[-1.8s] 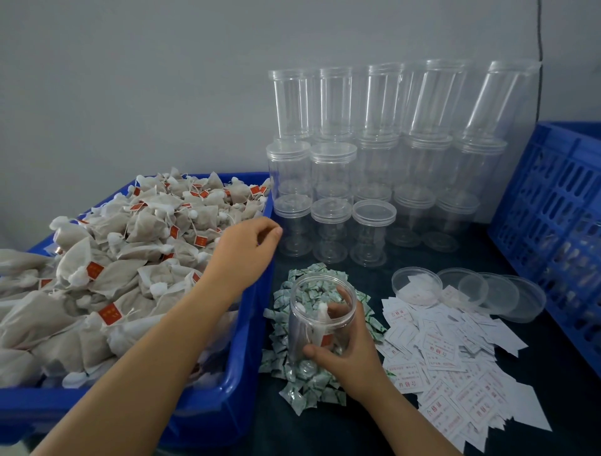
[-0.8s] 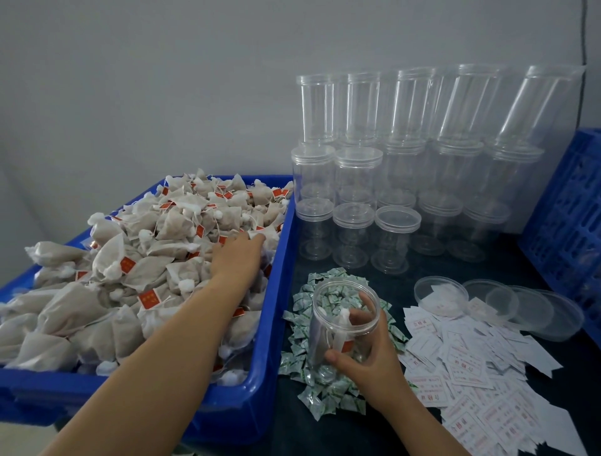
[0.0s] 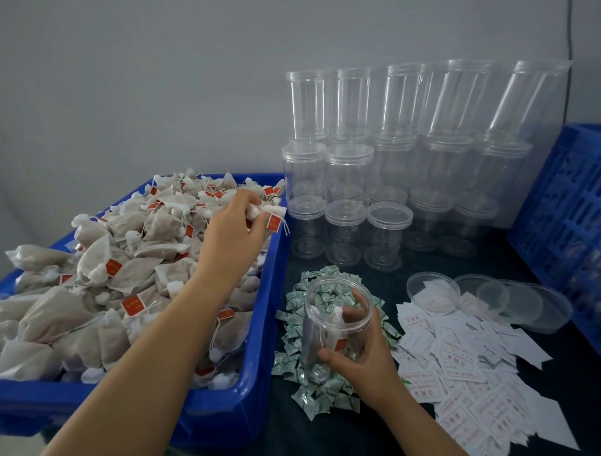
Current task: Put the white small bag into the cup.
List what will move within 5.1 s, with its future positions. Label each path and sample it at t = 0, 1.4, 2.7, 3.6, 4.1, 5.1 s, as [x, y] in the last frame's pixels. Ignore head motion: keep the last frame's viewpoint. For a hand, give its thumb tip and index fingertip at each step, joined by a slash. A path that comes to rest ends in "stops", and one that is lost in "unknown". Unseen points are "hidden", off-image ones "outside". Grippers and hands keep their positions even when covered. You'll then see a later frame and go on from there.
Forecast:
white tea bag with red tag: [264, 214] [340, 324] [344, 348] stops
white tea bag with red tag: hidden hidden hidden hidden [228, 252] [296, 231]
left hand: [265, 209]/[261, 200] [360, 309]/[358, 306] [269, 243]/[275, 239] [211, 277]/[210, 270] [226, 233]/[222, 240] [292, 216]/[295, 217]
right hand: [313, 364]/[344, 293] [314, 346]/[340, 289] [314, 364]/[344, 290] stops

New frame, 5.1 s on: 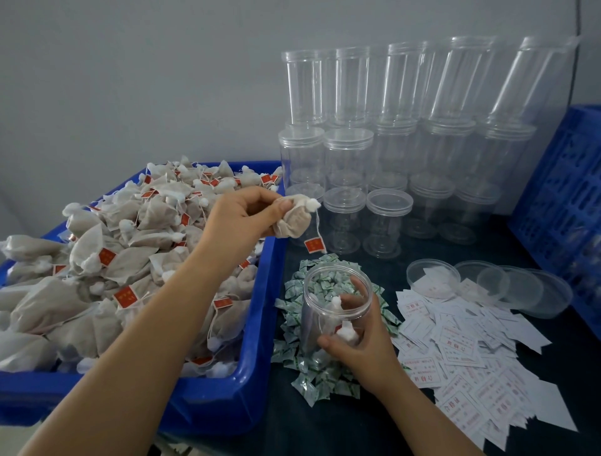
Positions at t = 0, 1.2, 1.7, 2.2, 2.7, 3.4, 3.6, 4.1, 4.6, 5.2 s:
white tea bag with red tag: [294, 217] [341, 308] [341, 308] [343, 307] [342, 308] [343, 307] [343, 307] [343, 307] [342, 307] [347, 312]
white tea bag with red tag: hidden hidden hidden hidden hidden [236, 253] [237, 239] [242, 224] [287, 226] [333, 278]
left hand: [289, 202]/[293, 202] [362, 285]/[354, 277] [331, 240]/[329, 238] [244, 248]/[241, 240] [248, 258]/[244, 248] [231, 223]/[224, 219] [232, 213]/[221, 197] [239, 199]/[227, 175] [277, 205]/[286, 191] [330, 258]/[343, 247]

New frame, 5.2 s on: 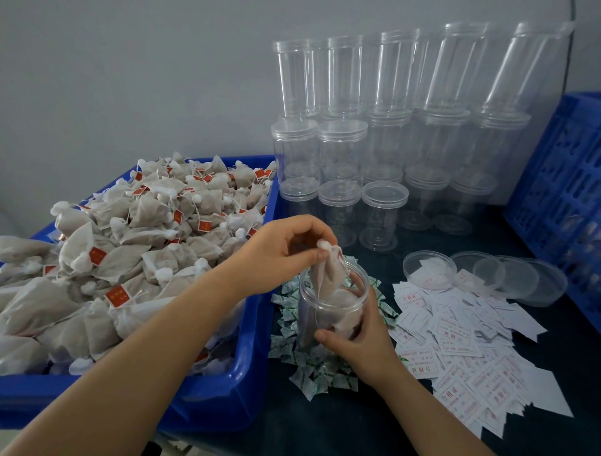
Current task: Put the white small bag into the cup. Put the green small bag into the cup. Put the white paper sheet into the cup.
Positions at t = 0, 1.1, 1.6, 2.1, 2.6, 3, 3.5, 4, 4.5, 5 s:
clear plastic jar: [332, 309] [331, 314] [332, 309] [345, 303] [339, 305] [338, 307] [339, 301] [340, 304] [381, 277] [498, 314]
white tea bag with red tag: [329, 272] [340, 303] [332, 306] [343, 300] [336, 301] [335, 303] [336, 300] [341, 305] [379, 281] [499, 322]
small green sachet: hidden hidden hidden hidden hidden [329, 230] [332, 272] [337, 288] hidden hidden
left hand: [325, 252]/[338, 241] [358, 285]/[336, 299] [327, 218]/[335, 240] [323, 263]/[326, 258] [317, 259]/[314, 268] [324, 228]/[322, 231] [335, 267]/[331, 272] [341, 273]/[341, 274] [331, 210]/[346, 204] [421, 343]/[408, 323]
right hand: [312, 336]/[342, 269] [313, 331]/[341, 270] [311, 335]/[342, 268] [317, 333]/[357, 266] [314, 338]/[353, 269] [313, 341]/[353, 266] [314, 335]/[343, 274] [315, 341]/[346, 271] [360, 303]/[389, 242] [473, 344]/[518, 270]

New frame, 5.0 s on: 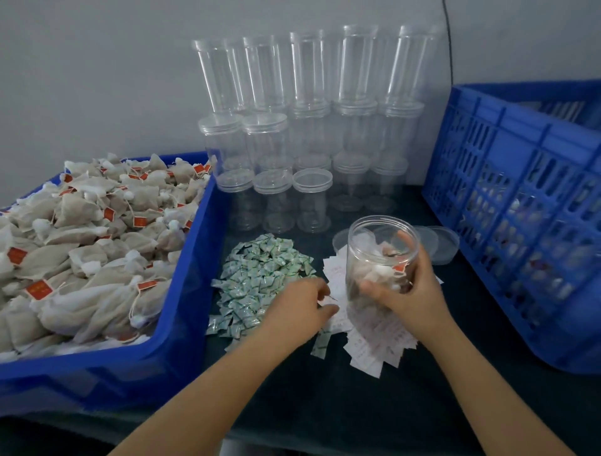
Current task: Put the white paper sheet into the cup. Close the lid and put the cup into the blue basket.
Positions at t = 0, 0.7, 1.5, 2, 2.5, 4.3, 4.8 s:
clear plastic jar: [379, 266] [415, 286] [419, 288] [421, 292] [423, 286] [503, 109] hidden
white printed paper slip: [336, 318] [337, 309] [418, 264] [423, 275] [423, 275] hidden hidden
left hand: [337, 303]/[328, 289] [339, 296]/[338, 296] [418, 249]/[414, 250] [445, 243]/[411, 250] [434, 318]/[395, 232] [439, 204]/[431, 176] [413, 212]/[411, 186]
right hand: [361, 292]/[394, 230] [394, 309]/[429, 253] [393, 304]/[424, 255] [411, 307]/[422, 254] [413, 300]/[435, 218] [495, 113]/[506, 98] unknown

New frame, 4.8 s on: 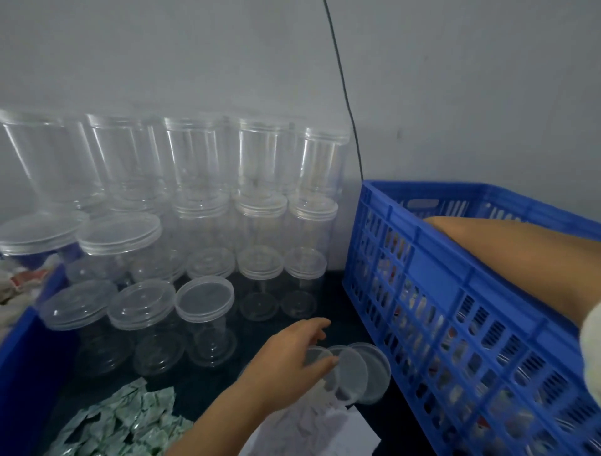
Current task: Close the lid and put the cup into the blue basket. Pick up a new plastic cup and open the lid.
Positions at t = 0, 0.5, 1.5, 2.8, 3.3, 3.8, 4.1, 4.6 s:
clear plastic jar: [208, 324] [208, 324] [203, 328] [183, 420] [170, 437] [176, 438] [175, 435] outside
clear round screw lid: [205, 298] [205, 298] [200, 295] [218, 437] [214, 447] [223, 439] [220, 445] outside
left hand: [338, 352]/[333, 309] [320, 356]/[316, 314] [133, 423]/[144, 366] outside/[164, 392] outside/[160, 412] outside/[162, 408] outside/[168, 416] outside/[192, 440]

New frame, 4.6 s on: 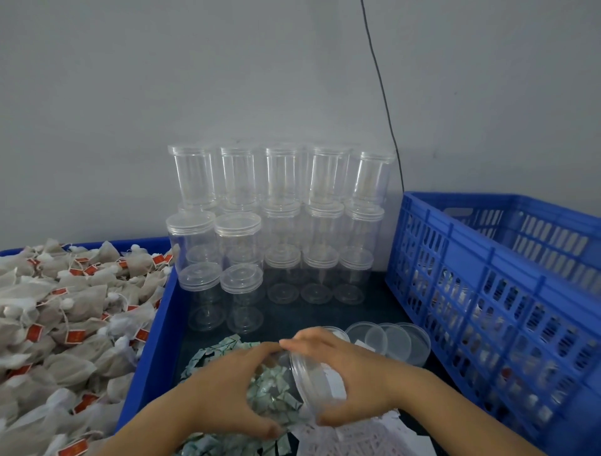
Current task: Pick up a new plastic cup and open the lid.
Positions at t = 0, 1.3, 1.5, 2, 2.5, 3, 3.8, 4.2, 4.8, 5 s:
clear plastic jar: [275, 387] [281, 376] [281, 374] [285, 367] [288, 363] [283, 386] [285, 371] [281, 341] [276, 339] [274, 338]
clear round screw lid: [311, 386] [314, 377] [315, 377] [317, 370] [321, 364] [317, 383] [322, 370] [360, 310] [367, 331] [366, 338]
left hand: [287, 428]/[298, 346] [293, 414]/[302, 327] [291, 417]/[302, 329] [286, 437]/[298, 348] [287, 422]/[293, 341] [287, 424]/[296, 334] [285, 406]/[291, 321] [284, 384]/[271, 305] [290, 382]/[264, 311] [290, 375]/[263, 310]
right hand: [310, 417]/[277, 340] [304, 343]/[300, 369] [304, 395]/[299, 339] [322, 327]/[304, 376] [305, 356]/[302, 335] [324, 419]/[283, 366] [324, 406]/[297, 342] [346, 325]/[371, 297] [349, 341]/[378, 302] [307, 331]/[320, 297]

